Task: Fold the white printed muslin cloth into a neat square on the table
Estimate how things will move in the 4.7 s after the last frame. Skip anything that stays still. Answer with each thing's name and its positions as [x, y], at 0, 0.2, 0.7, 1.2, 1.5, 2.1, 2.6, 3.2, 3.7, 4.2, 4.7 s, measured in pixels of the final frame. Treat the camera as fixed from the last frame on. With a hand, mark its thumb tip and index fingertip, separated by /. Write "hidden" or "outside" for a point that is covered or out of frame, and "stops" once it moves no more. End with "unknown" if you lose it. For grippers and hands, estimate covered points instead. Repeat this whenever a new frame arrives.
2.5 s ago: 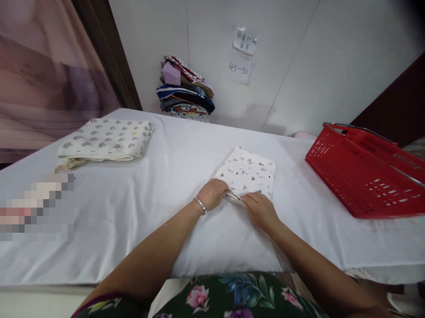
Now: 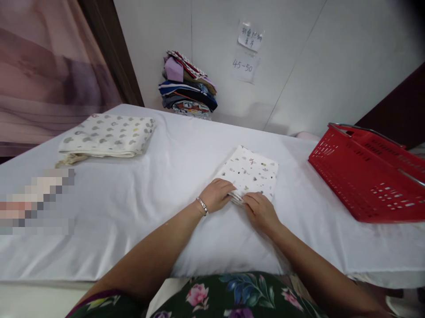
white printed muslin cloth: [247, 175] [247, 176] [248, 176] [246, 176] [246, 181] [243, 174] [240, 171] [238, 175] [239, 177] [238, 177] [233, 170]
left hand: [231, 196]/[237, 190] [230, 192]/[234, 190] [220, 187]/[227, 186] [224, 191]/[225, 188] [218, 185]/[220, 180] [213, 186]/[215, 185] [216, 184]/[215, 185] stops
right hand: [245, 204]/[241, 199] [247, 202]/[241, 199] [256, 209]/[245, 197] [253, 214]/[242, 203] [271, 184]/[272, 174] [257, 163]/[259, 157] [258, 191]/[255, 184] [227, 153]/[228, 147] [228, 144]/[229, 145] [224, 138]/[228, 147] [217, 138]/[220, 143]

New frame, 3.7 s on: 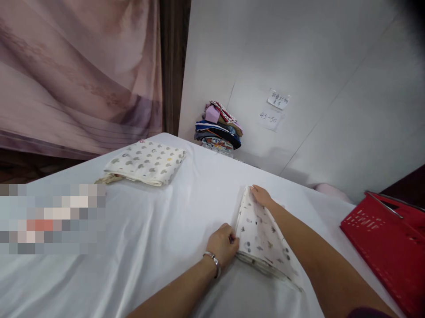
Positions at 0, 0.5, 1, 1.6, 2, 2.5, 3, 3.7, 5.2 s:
white printed muslin cloth: [262, 233] [261, 233] [256, 222] [259, 221] [259, 218] [265, 219] stops
left hand: [234, 240]/[234, 242] [234, 239]/[234, 242] [235, 236]/[234, 238] [237, 236]/[235, 238] [238, 234]/[236, 236] [242, 240]/[243, 234] [243, 241]/[243, 235] [269, 257]/[275, 245] [292, 251]/[285, 247]
right hand: [251, 189]/[251, 189] [249, 182]/[250, 190] [241, 180]/[242, 184] [240, 198]/[243, 188] [283, 253]/[282, 239] [301, 270]/[298, 255] [299, 265]/[293, 250] [300, 264]/[294, 248] [297, 262]/[294, 248]

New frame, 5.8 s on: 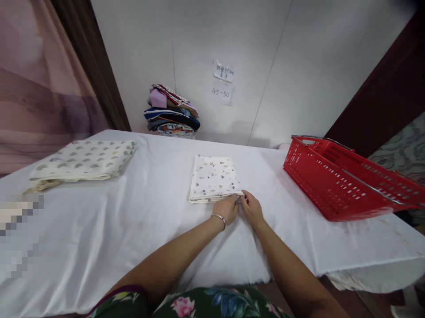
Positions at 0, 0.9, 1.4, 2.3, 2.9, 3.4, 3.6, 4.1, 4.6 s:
left hand: [236, 206]/[237, 199] [237, 198]/[235, 199] [237, 198]/[236, 199] [238, 197]/[237, 196] [239, 196]/[238, 198] [239, 201]/[240, 201] [232, 201]/[236, 194] [216, 200]/[217, 192] [215, 199]/[216, 194]

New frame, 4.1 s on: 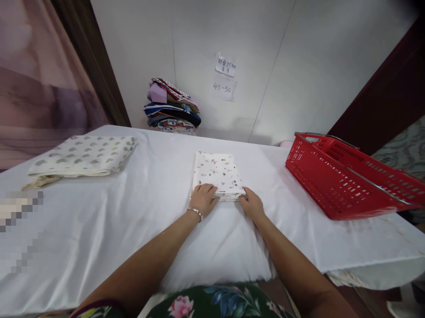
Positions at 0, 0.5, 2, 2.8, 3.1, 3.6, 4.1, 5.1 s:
white printed muslin cloth: [217, 175] [217, 176] [216, 175] [215, 177] [215, 178] [215, 177] [215, 177] [215, 184]
left hand: [218, 197]/[218, 189] [216, 196]/[217, 192] [215, 197]/[217, 192] [215, 197]/[216, 194] [204, 189]/[205, 196] [196, 192]/[198, 183] [201, 180]/[199, 174] [211, 164]/[205, 158]
right hand: [242, 196]/[240, 188] [245, 197]/[242, 189] [245, 198]/[238, 188] [234, 205]/[232, 191] [233, 203]/[232, 190] [225, 195]/[228, 185] [224, 176]/[226, 168] [218, 161]/[223, 157]

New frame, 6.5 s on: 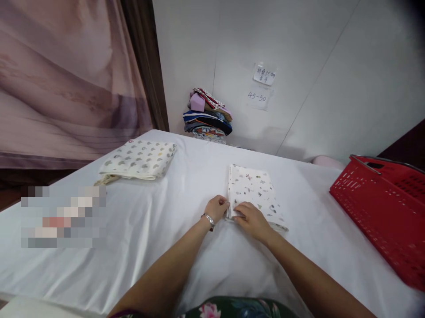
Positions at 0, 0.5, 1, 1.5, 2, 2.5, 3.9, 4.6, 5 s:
left hand: [228, 204]/[227, 203] [229, 211]/[226, 213] [228, 214]/[226, 213] stops
right hand: [236, 217]/[233, 214] [237, 213]/[232, 213] [236, 214]/[232, 215] [233, 218]/[228, 215] [239, 184]/[237, 188] [232, 183]/[233, 186] [231, 172]/[232, 175] [231, 171]/[229, 168] [231, 178]/[231, 172]

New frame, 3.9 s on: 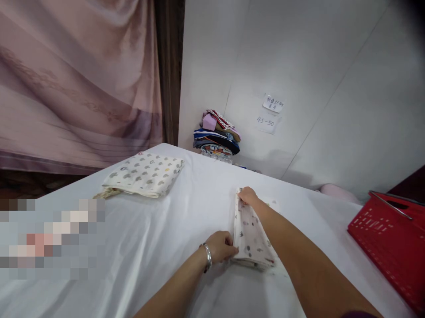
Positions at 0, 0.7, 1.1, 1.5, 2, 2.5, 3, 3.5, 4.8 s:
white printed muslin cloth: [259, 230] [259, 231] [258, 229] [260, 228] [263, 228] [264, 227] [266, 228] [269, 229] [267, 233]
left hand: [236, 253]/[231, 250] [236, 252]/[231, 249] [237, 252]/[231, 249] [238, 251]/[231, 248] [236, 246]/[232, 237] [232, 255]/[247, 249] [231, 251]/[246, 243] [233, 248]/[248, 234] [238, 253]/[236, 253]
right hand: [239, 196]/[240, 199] [239, 195]/[236, 191] [239, 203]/[238, 196] [250, 223]/[248, 212] [297, 285]/[290, 261] [298, 279]/[283, 260] [301, 281]/[284, 261] [258, 268]/[255, 243] [251, 254]/[245, 242]

